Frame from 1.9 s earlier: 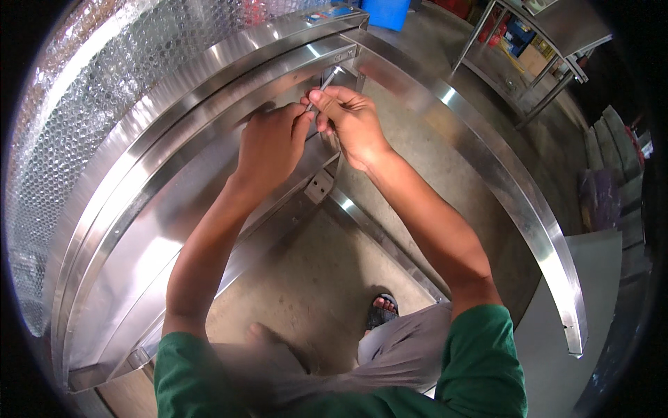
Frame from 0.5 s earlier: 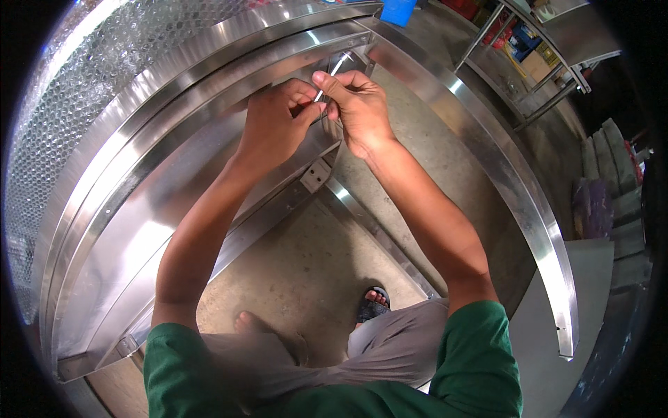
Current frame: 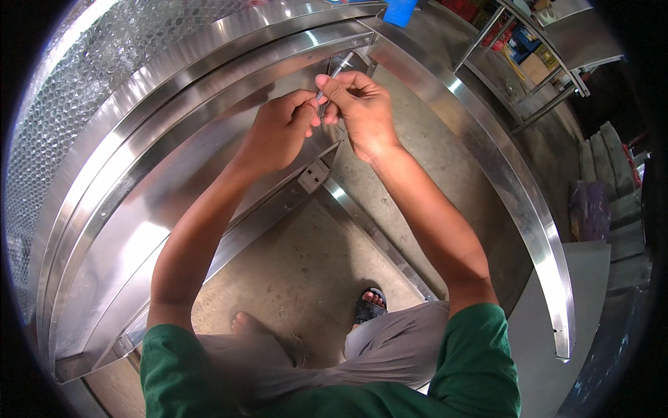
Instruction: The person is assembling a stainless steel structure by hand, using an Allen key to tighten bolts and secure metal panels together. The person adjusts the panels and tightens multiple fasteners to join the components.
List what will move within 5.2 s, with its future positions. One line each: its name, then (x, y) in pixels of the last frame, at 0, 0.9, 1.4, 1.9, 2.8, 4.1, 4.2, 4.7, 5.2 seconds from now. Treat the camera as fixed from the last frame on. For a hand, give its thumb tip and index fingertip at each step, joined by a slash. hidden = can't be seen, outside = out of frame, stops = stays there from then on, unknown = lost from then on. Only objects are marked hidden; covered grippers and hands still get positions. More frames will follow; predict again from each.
silver L-shaped Allen key: (330, 79) hidden hidden hidden (340, 80) (365, 101) (359, 96) (345, 92) (346, 90)
left hand: (312, 105)/(315, 108) (333, 123)/(330, 118) unknown
right hand: (323, 80)/(323, 77) (361, 76)/(351, 78) unknown

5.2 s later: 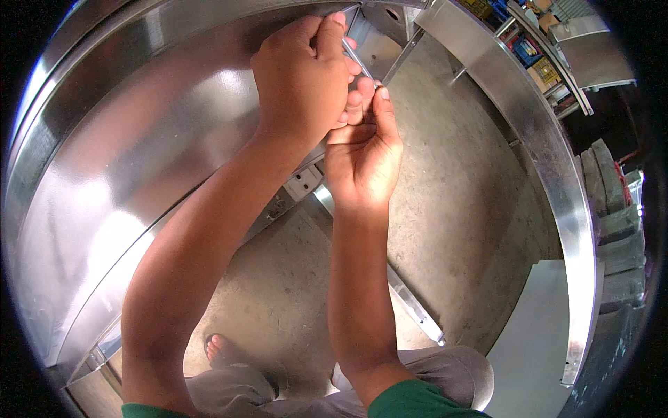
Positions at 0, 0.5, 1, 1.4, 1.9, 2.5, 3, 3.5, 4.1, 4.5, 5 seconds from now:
silver L-shaped Allen key: (355, 56) (356, 55) (346, 68) (354, 76) (378, 75) (399, 57) (391, 41) (374, 52) (353, 67) (365, 69) (362, 74)
left hand: (343, 17)/(345, 39) (341, 22)/(349, 40) (338, 16)/(334, 39) (340, 17)/(337, 39) (339, 16)/(348, 33) (351, 18)/(363, 30) (349, 16)/(362, 31) (343, 23)/(344, 35) (319, 16)/(336, 24) (335, 1)/(335, 25) (340, 14)/(345, 33)
right hand: (387, 94)/(379, 88) (392, 92)/(383, 84) (362, 90)/(339, 104) (374, 98)/(350, 114) (410, 103)/(386, 125) (603, 174)/(555, 157) (441, 61)/(427, 32) (409, 45)/(412, 22) (347, 59)/(361, 40) (394, 109)/(383, 105) (391, 113)/(381, 109)

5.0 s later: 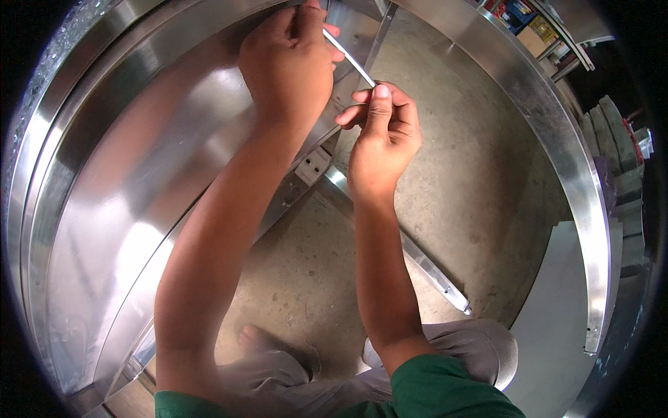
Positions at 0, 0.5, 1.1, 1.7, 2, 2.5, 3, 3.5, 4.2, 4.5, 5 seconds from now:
silver L-shaped Allen key: (348, 55) (355, 57) (341, 68) (346, 31) (364, 47) (370, 51) (340, 14) (346, 39) (351, 65) (354, 62) (366, 57)
left hand: (314, 3)/(323, 19) (316, 6)/(329, 20) (314, 3)/(319, 17) (315, 9)/(322, 10) (319, 11)/(336, 16) (319, 3)/(336, 13) outside/(339, 10) outside/(343, 4) (307, 8)/(312, 22) (311, 7)/(319, 17) (315, 8)/(330, 18)
right hand: (383, 88)/(373, 86) (394, 89)/(384, 85) (361, 97)/(345, 104) (378, 50)/(376, 72) (410, 70)/(392, 88) (426, 81)/(398, 103) (386, 3)/(371, 67) (321, 16)/(344, 54) (397, 95)/(370, 119) (399, 92)/(371, 113) (420, 88)/(391, 111)

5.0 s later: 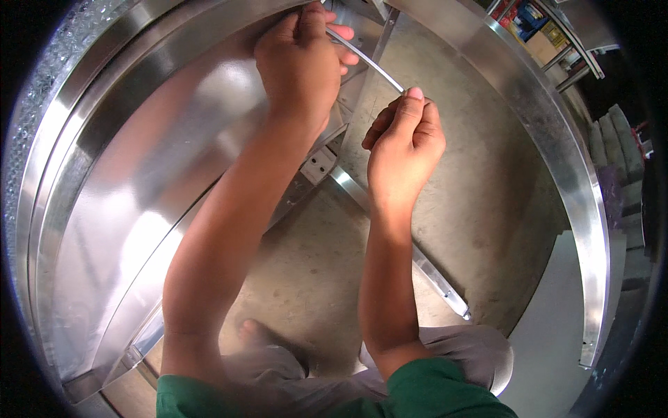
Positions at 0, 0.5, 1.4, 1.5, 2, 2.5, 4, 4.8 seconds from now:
silver L-shaped Allen key: (363, 57) (370, 55) (372, 34) (377, 27) (368, 98) (307, 49) (270, 56) (283, 70)
left hand: (313, 10)/(330, 19) (306, 9)/(318, 15) (318, 6)/(331, 14) (320, 12)/(335, 21) (295, 85)/(311, 100) (273, 141)/(269, 107) (252, 94)/(252, 91) (282, 96)/(274, 94)
right hand: (417, 89)/(388, 112) (429, 79)/(400, 120) (425, 42)/(409, 77) (430, 38)/(417, 79) (423, 76)/(376, 70) (327, 21)/(289, 40) (298, 10)/(270, 30) (290, 106)/(260, 102)

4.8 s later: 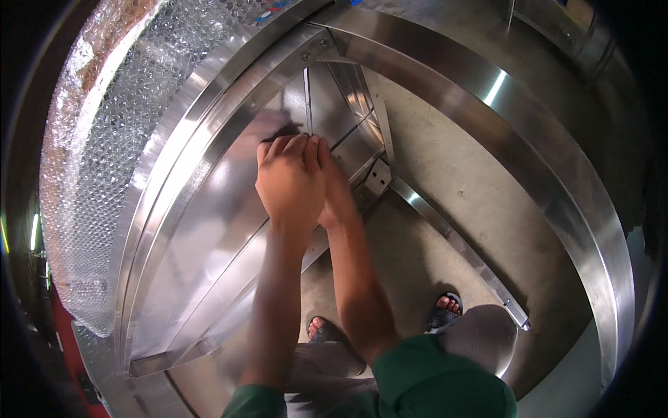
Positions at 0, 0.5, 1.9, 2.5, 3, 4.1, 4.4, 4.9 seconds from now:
silver L-shaped Allen key: (309, 113) (288, 78) (282, 117) (294, 142) (285, 140) (288, 156) (284, 81) (280, 81)
left hand: (310, 139)/(305, 137) (304, 93)/(291, 90) (285, 70)/(299, 92) (295, 67)/(311, 85) (304, 74)/(291, 74) (316, 78)/(302, 88) (312, 85)/(301, 96) (334, 91)/(291, 80)
right hand: (325, 141)/(297, 143) (289, 137)/(278, 138) (274, 159)/(278, 172) (317, 158)/(291, 172) (308, 168)/(287, 180) (305, 164)/(285, 179) (276, 171)/(275, 175) (262, 156)/(261, 148)

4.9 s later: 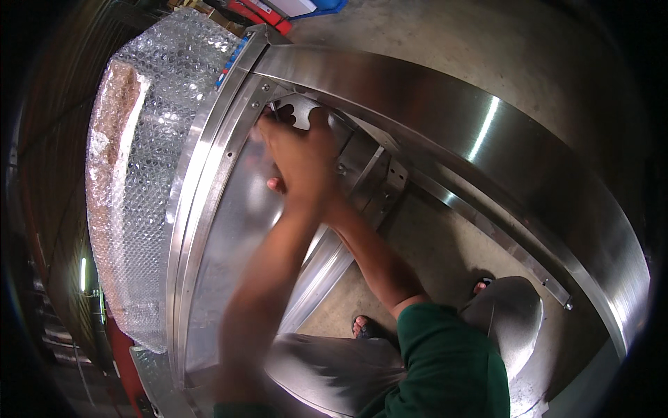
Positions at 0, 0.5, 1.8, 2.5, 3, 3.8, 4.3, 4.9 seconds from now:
silver L-shaped Allen key: (271, 112) (274, 107) (278, 130) (274, 104) (282, 171) (279, 106) (276, 108) hidden
left hand: (315, 110)/(280, 109) (294, 97)/(288, 109) (277, 113)/(285, 110) (286, 107)/(286, 112) (275, 104)/(290, 104) (286, 111)/(287, 111) (279, 109)/(293, 111) (302, 131)/(307, 122)
right hand: (273, 177)/(273, 170) (287, 183)/(290, 178) (306, 176)/(288, 166) (282, 179)/(288, 174) (286, 180)/(284, 188) (284, 175)/(289, 171) (295, 162)/(286, 173) (323, 171)/(307, 158)

